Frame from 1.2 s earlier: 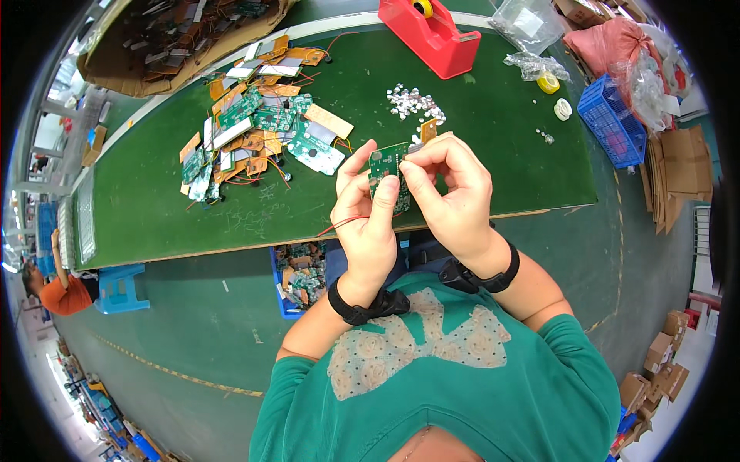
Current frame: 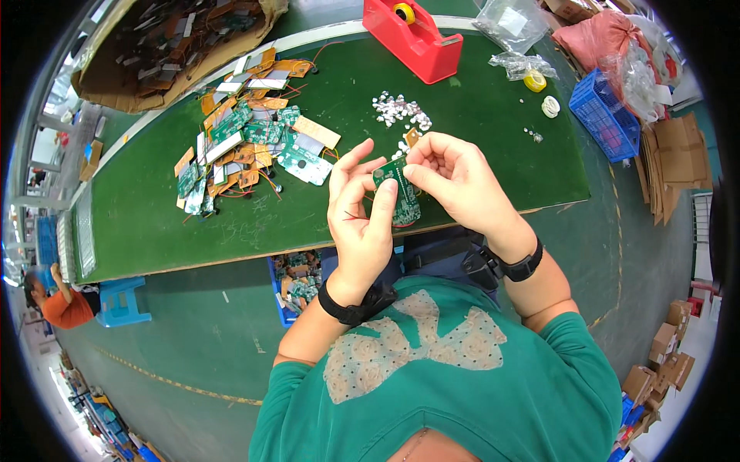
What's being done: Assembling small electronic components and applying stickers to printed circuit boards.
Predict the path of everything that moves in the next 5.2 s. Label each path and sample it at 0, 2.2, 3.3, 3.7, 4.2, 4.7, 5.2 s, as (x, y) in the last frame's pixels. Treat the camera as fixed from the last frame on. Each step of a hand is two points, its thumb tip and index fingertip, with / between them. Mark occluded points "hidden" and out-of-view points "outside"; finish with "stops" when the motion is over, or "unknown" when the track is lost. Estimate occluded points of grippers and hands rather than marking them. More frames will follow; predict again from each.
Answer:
green circuit board with ribbon cable and orange strip: (400, 189) (398, 209) (411, 223) (404, 217) (394, 207) stops
left hand: (395, 186)/(392, 186) (375, 190)/(382, 203) (396, 203)/(395, 223) (392, 197)/(390, 216) (382, 192)/(383, 206) stops
right hand: (406, 169)/(411, 170) (458, 61)/(472, 39) (423, 151)/(419, 159) (425, 151)/(427, 156) (407, 180)/(414, 184) (396, 177)/(416, 174) (398, 179)/(402, 184)

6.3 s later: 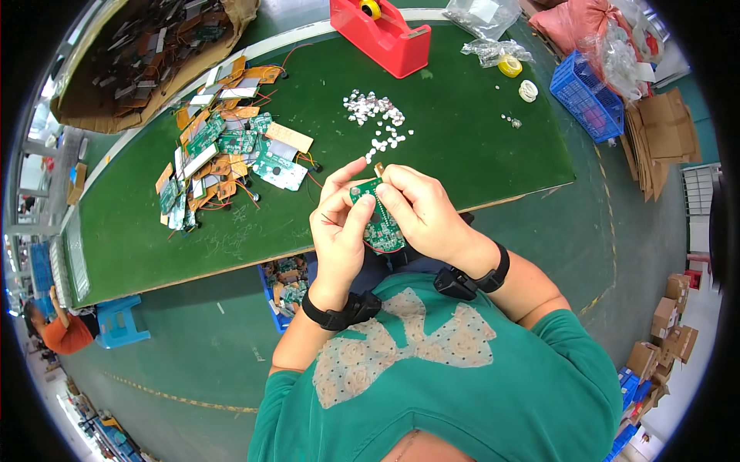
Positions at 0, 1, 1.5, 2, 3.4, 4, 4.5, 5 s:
green circuit board with ribbon cable and orange strip: (380, 217) (383, 228) (333, 215) (270, 321) hidden hidden hidden hidden
green circuit board with ribbon cable, orange strip and red wire: (281, 159) (281, 159) (281, 159) (281, 159) (318, 179) (344, 194) (332, 183) (341, 188)
left hand: (368, 198)/(375, 193) (373, 209)/(385, 203) (315, 208)/(313, 228) (253, 319)/(259, 320) (353, 211)/(248, 183) (371, 209)/(359, 174) (363, 192)/(358, 171) (372, 199)/(366, 185)
right hand: (382, 187)/(393, 195) (396, 156)/(396, 160) (436, 163)/(439, 161) (437, 157)/(441, 155) (340, 155)/(344, 154) (363, 163)/(368, 165) (379, 174)/(386, 166) (385, 178)/(392, 169)

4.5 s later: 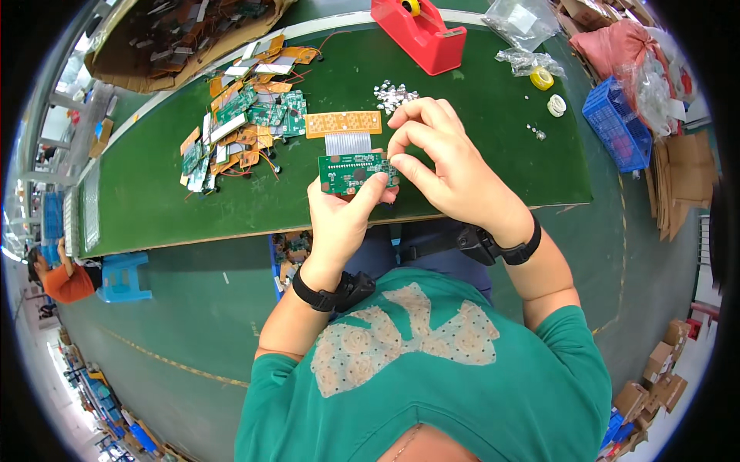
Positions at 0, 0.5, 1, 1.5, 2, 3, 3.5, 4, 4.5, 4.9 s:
green circuit board with ribbon cable, orange strip and red wire: (353, 164) (361, 169) (371, 174) (381, 179) (382, 182) (374, 170) (362, 167) (365, 168) (371, 165) (370, 173)
left hand: (381, 177)/(379, 157) (389, 185)/(385, 171) (396, 191)/(394, 174) (405, 195)/(402, 171) (408, 198)/(406, 174) (391, 183)/(396, 184) (378, 181)/(383, 179) (382, 181)/(387, 178) (384, 180)/(396, 152) (383, 191)/(393, 165)
right hand: (399, 161)/(406, 155) (404, 166)/(412, 158) (405, 169)/(408, 166) (411, 178)/(416, 180) (411, 178)/(418, 186) (475, 40)/(479, 39) (443, 24)/(446, 30) (456, 38)/(474, 18) (423, 133)/(392, 93) (415, 145)/(395, 104)

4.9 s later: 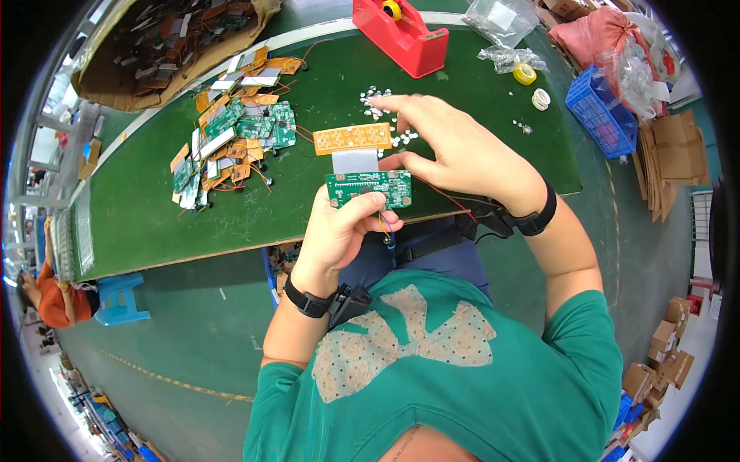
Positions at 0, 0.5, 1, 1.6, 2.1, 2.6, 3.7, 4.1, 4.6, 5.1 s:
left hand: (376, 196)/(384, 170) (368, 195)/(378, 168) (378, 197)/(379, 192) (379, 199)/(379, 192) (378, 203)/(376, 188) (385, 201)/(384, 191) (378, 195)/(376, 184) stops
right hand: (406, 148)/(383, 109) (399, 150)/(399, 155) (409, 178)/(412, 164) (402, 182)/(405, 161) (402, 180)/(407, 167) (410, 183)/(421, 181) (394, 185)/(400, 177) (390, 183)/(396, 179) (385, 186)/(396, 185) (379, 178)/(378, 179)

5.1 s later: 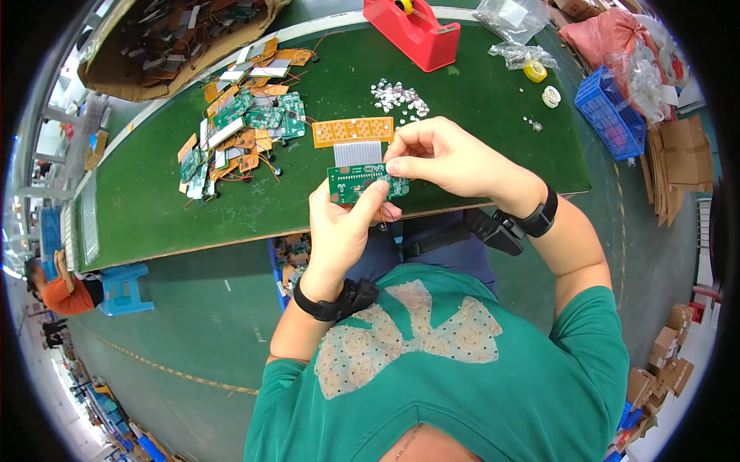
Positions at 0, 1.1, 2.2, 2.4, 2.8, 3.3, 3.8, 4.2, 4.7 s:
green circuit board with ribbon cable, orange strip and red wire: (362, 173) (395, 257) (382, 217) (408, 223) (413, 223) (409, 218) stops
left hand: (382, 185)/(381, 175) (401, 250)/(416, 225) (373, 205)/(364, 186) (396, 222)/(395, 194) (404, 218)/(396, 196) (402, 213)/(392, 193) stops
right hand: (389, 171)/(387, 171) (424, 184)/(419, 180) (397, 136)/(404, 136) (414, 157)/(418, 150) (420, 157)/(421, 148) (425, 152)/(425, 143) (419, 153)/(425, 146) (420, 148)/(423, 142) (422, 145)/(426, 138)

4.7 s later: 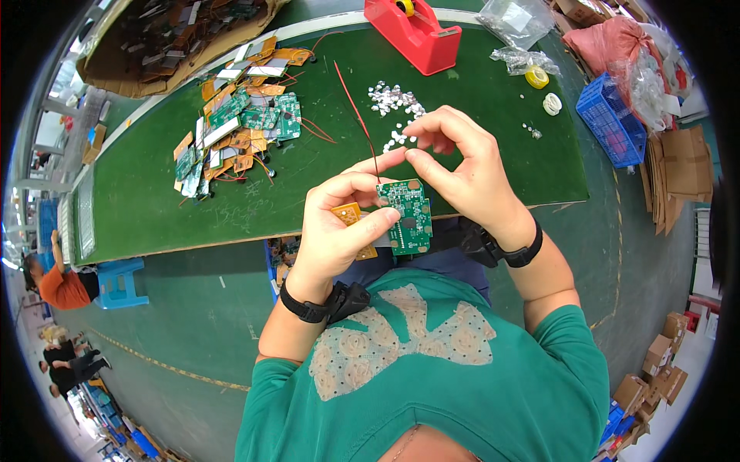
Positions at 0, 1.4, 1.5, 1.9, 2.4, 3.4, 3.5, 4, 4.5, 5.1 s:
green circuit board with ribbon cable, orange strip and red wire: (401, 221) (391, 217) (391, 217) (391, 218) (391, 223) (388, 215) (388, 214) (375, 217) stops
left hand: (393, 216)/(386, 195) (387, 198)/(386, 177) (386, 197)/(386, 176) (389, 198)/(389, 180) (388, 201)/(388, 179) (385, 191)/(386, 175) (384, 189)/(385, 173) (369, 194)/(371, 174) (364, 201)/(366, 179) (370, 199)/(372, 177)
right hand: (418, 152)/(421, 145) (403, 175)/(400, 160) (403, 176)/(400, 160) (405, 176)/(402, 164) (407, 183)/(396, 168) (402, 171)/(401, 160) (403, 163)/(399, 157) (449, 24)/(452, 23) (444, 28)/(446, 26) (445, 69)/(443, 46)

